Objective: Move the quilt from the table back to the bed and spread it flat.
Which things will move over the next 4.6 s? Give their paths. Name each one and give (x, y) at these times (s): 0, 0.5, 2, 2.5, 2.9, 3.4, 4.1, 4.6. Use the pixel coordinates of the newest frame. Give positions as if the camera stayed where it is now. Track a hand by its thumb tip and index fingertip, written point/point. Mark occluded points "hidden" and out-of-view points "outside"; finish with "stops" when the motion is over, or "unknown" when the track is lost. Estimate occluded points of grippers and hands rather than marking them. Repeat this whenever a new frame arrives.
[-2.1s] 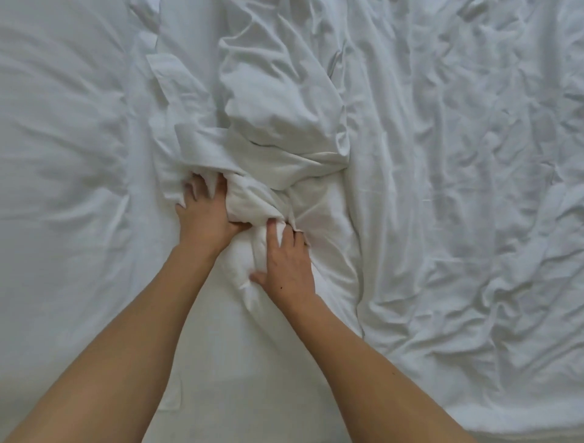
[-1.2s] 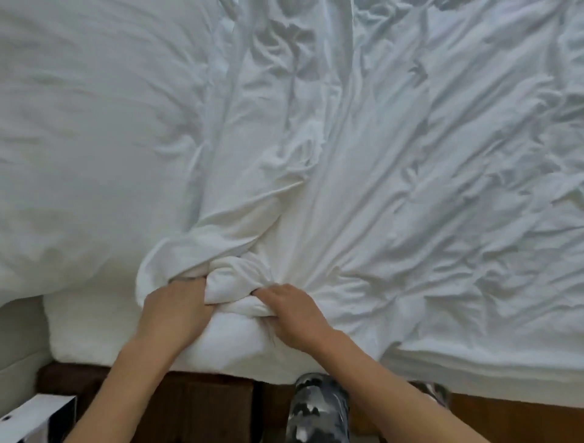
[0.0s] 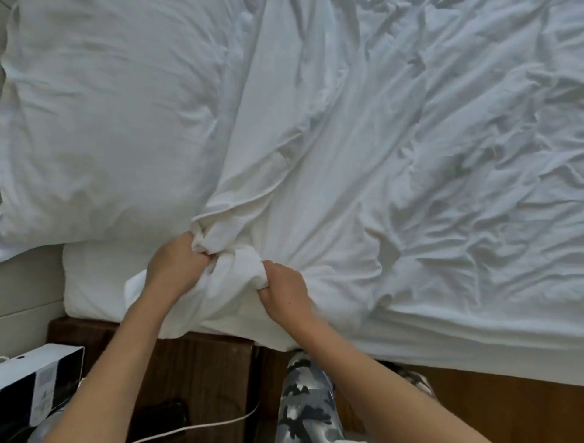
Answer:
white quilt: (401, 155) (437, 163) (491, 234) (534, 240) outside outside outside outside
left hand: (208, 247)/(199, 247) (148, 335)/(124, 305) (432, 363)/(443, 346) (529, 392)/(505, 368) outside outside outside outside
right hand: (263, 278)/(263, 277) (311, 353)/(301, 324) (560, 372)/(548, 354) (568, 413)/(556, 382) outside outside outside outside

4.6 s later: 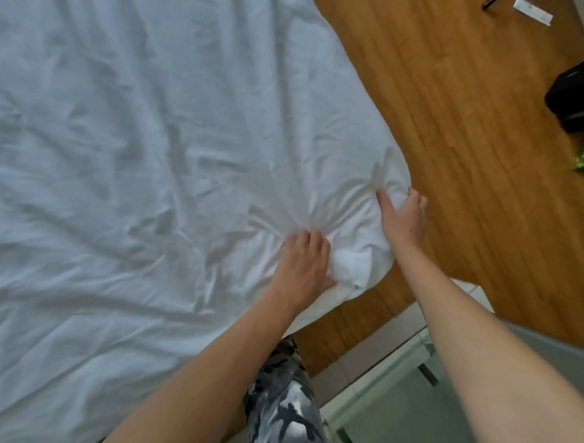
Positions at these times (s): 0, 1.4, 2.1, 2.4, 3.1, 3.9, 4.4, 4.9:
white quilt: (164, 174) (150, 178) outside outside outside outside outside hidden
left hand: (332, 285)/(309, 257) (305, 306)/(310, 268) outside unknown
right hand: (380, 189)/(406, 188) (351, 234)/(374, 212) outside unknown

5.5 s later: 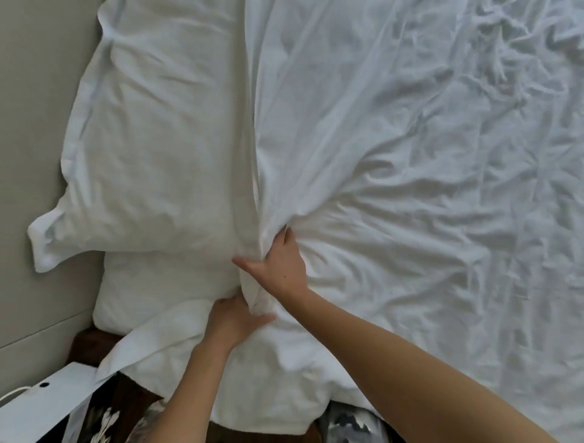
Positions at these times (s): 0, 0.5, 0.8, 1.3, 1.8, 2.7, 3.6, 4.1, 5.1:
white quilt: (429, 183) (496, 222) outside outside outside (569, 349) (553, 407) (536, 395) outside
left hand: (274, 307)/(251, 293) (310, 363)/(282, 354) (381, 412)/(374, 419) outside outside outside outside outside outside
right hand: (233, 257)/(283, 222) (306, 292)/(305, 281) (399, 319)/(400, 316) outside outside outside outside outside/(442, 439) outside

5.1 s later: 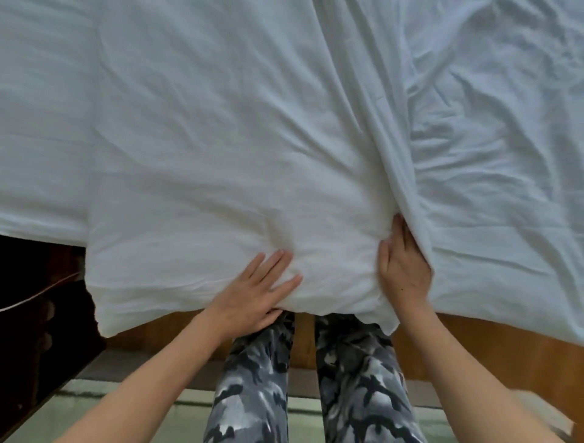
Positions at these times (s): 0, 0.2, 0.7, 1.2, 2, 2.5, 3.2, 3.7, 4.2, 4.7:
white quilt: (347, 137) (360, 151) (377, 188) (407, 211) (409, 220) (378, 199) (361, 174) (377, 184) (369, 184) (376, 192)
left hand: (280, 304)/(299, 270) (255, 289)/(304, 276) (269, 303)/(304, 275) (355, 330)/(377, 312) (362, 320)/(369, 326) (351, 357)/(365, 351) (327, 236)/(334, 212) (337, 259)/(313, 261) (294, 284)/(299, 258) (279, 316)/(289, 317)
right hand: (387, 239)/(401, 215) (393, 270)/(417, 251) (419, 295)/(414, 312) (446, 336)/(424, 315) (492, 308)/(491, 303) (465, 308)/(460, 305) (446, 239)/(441, 259) (446, 242)/(445, 264) (445, 241)/(443, 259) (446, 266)/(442, 287)

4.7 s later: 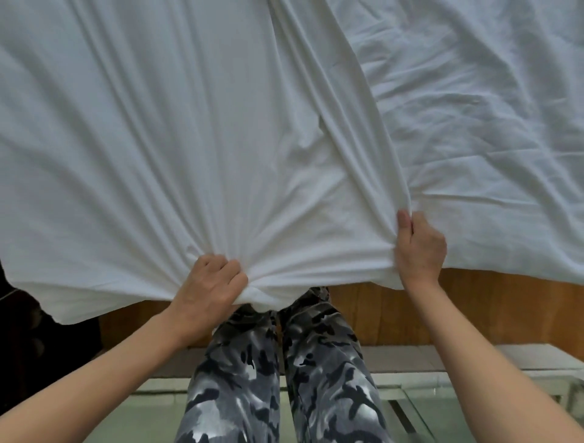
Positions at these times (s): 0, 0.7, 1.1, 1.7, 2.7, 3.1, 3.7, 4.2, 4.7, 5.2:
white quilt: (310, 137) (263, 105) (291, 49) outside outside outside outside outside outside outside
left hand: (227, 290)/(232, 290) (187, 184)/(166, 150) (234, 179)/(215, 138) outside outside outside outside outside outside (187, 136)/(170, 98)
right hand: (404, 211)/(404, 235) (356, 107)/(362, 127) (428, 41)/(423, 68) outside outside outside outside outside outside (381, 70)/(412, 51)

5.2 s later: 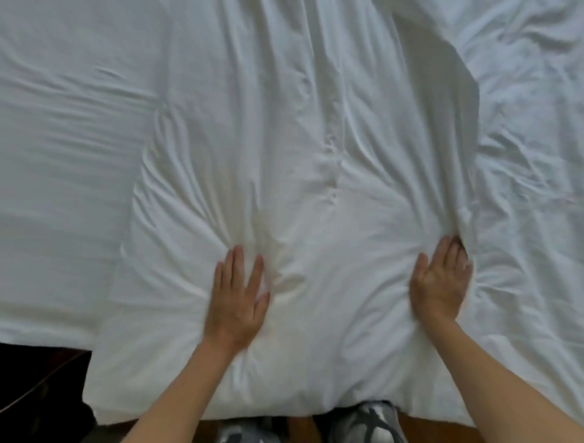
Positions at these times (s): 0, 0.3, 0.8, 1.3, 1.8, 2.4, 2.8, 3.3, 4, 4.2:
white quilt: (374, 183) (430, 189) (452, 109) stops
left hand: (264, 289)/(257, 256) (272, 427)/(294, 388) outside outside outside outside outside outside outside outside
right hand: (424, 257)/(448, 243) (402, 346)/(418, 322) outside outside outside outside outside outside outside outside

